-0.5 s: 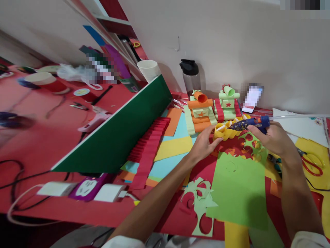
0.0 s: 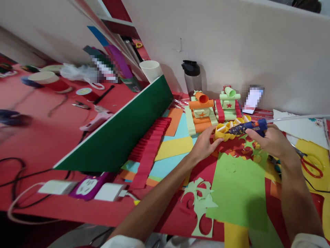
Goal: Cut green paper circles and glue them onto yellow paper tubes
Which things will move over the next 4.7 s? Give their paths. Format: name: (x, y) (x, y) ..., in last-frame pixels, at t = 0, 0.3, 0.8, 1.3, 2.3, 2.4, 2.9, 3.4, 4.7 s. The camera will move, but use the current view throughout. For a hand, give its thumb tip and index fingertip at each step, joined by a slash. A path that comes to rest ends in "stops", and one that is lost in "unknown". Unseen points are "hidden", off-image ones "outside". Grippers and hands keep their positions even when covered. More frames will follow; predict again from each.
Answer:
blue hot glue gun: (249, 127) (250, 127) (247, 127) (246, 128) (243, 127) (243, 127) (243, 128) (247, 126) (256, 123)
left hand: (223, 138)/(220, 126) (223, 138)/(220, 126) (223, 139)/(221, 126) (223, 139)/(221, 127) (223, 139)/(222, 127) (223, 139)/(222, 127) (224, 139)/(222, 128) (224, 140)/(221, 129) (222, 160)/(222, 157)
right hand: (244, 130)/(253, 140) (246, 129)/(253, 139) (243, 130)/(249, 138) (241, 130)/(247, 138) (239, 130)/(242, 137) (240, 129)/(244, 138) (241, 129)/(247, 139) (244, 128)/(250, 136) (251, 125)/(259, 134)

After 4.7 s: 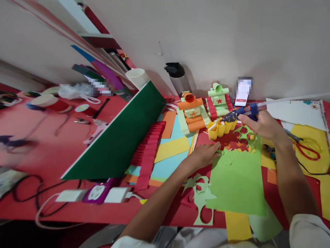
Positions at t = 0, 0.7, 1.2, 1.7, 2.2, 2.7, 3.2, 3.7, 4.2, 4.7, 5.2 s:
blue hot glue gun: (242, 114) (240, 115) (245, 113) (248, 111) (249, 110) (242, 108) (240, 109) stops
green paper circle: (222, 155) (221, 160) (206, 125) (213, 128) stops
left hand: (218, 155)/(218, 151) (218, 161)/(221, 164) (210, 124)/(201, 126) (216, 125)/(206, 127) (209, 129)/(206, 119) (217, 138)/(208, 115) (215, 135)/(207, 116) (207, 137)/(211, 129) (209, 141)/(217, 131) (210, 140)/(217, 126) (198, 125)/(198, 120)
right hand: (237, 117)/(246, 125) (235, 118)/(247, 125) (243, 113)/(250, 122) (245, 111)/(251, 120) (247, 111)/(252, 120) (242, 106)/(237, 112) (239, 109)/(235, 112) (239, 109)/(235, 115) stops

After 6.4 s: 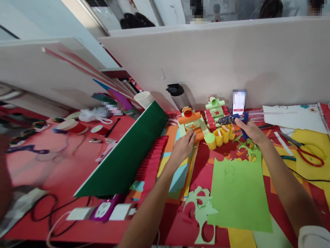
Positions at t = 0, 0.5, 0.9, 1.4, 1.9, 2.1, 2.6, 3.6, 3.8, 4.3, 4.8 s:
blue hot glue gun: (235, 119) (232, 120) (235, 119) (247, 113) (257, 113) (255, 114) (246, 119) (244, 119) (244, 119) (243, 121) (243, 121)
left hand: (196, 135)/(193, 142) (200, 158)/(198, 160) (195, 152)/(197, 155) (204, 158)/(199, 157) (203, 152)/(199, 162) (204, 155)/(202, 160) (204, 155)/(203, 155) (203, 156)/(201, 161) (202, 156)/(200, 161) (189, 159)/(198, 150) (185, 138)/(184, 146)
right hand: (233, 119)/(230, 123) (230, 119)/(225, 121) (233, 119)/(229, 122) (245, 113)/(240, 115) (255, 113)/(252, 118) (254, 116)/(251, 123) (241, 122)/(245, 129) (241, 122)/(245, 130) (241, 123)/(246, 130) stops

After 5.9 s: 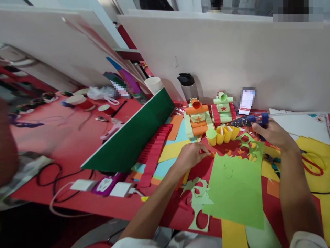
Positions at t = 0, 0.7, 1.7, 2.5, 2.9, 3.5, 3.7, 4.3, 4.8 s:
blue hot glue gun: (252, 121) (241, 123) (238, 124) (237, 124) (239, 123) (241, 121) (241, 122) (241, 122) (244, 121)
left hand: (209, 153)/(207, 155) (210, 146)/(198, 152) (215, 143)/(214, 133) stops
right hand: (248, 124)/(253, 132) (237, 127)/(243, 133) (233, 126)/(241, 134) (233, 125)/(239, 133) (235, 124)/(242, 133) (237, 122)/(247, 132) (235, 123)/(244, 132) (236, 122)/(249, 133) (239, 122)/(250, 132)

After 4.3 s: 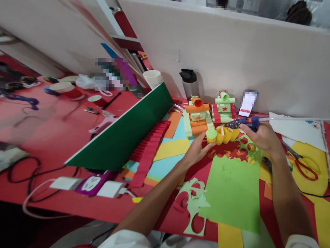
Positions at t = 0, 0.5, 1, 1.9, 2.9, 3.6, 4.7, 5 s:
right hand: (240, 124)/(251, 136) (243, 124)/(252, 135) (245, 127)/(253, 136) (245, 127)/(250, 136) (239, 130)/(247, 140) (236, 129)/(243, 138) (244, 128)/(249, 137) (238, 128)/(242, 136)

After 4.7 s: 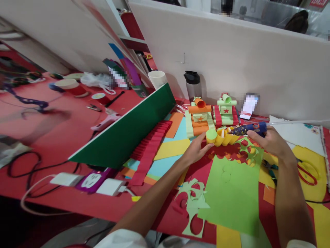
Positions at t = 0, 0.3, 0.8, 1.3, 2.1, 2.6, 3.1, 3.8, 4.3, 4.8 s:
blue hot glue gun: (250, 129) (242, 129) (242, 129) (244, 130) (242, 131) (244, 129) (249, 123) (251, 130) (253, 123) (252, 123)
green paper circle: (226, 170) (226, 170) (226, 170) (226, 170) (226, 170) (229, 176) (209, 137) (217, 130) (219, 134) (219, 134)
left hand: (213, 143)/(214, 134) (211, 144)/(213, 133) (211, 143)/(213, 134) (210, 144)/(212, 134) (221, 182)/(223, 172) (222, 179)/(227, 183) (206, 136)/(208, 137) (221, 125)/(215, 126) (221, 129)/(219, 131) (218, 125)/(217, 125)
right hand: (245, 131)/(249, 139) (239, 130)/(243, 138) (238, 130)/(243, 139) (240, 132)/(244, 140) (241, 130)/(247, 139) (241, 130)/(247, 140) (246, 123)/(248, 133) (250, 129)/(251, 135) (252, 121)/(251, 128) (250, 122)/(249, 128)

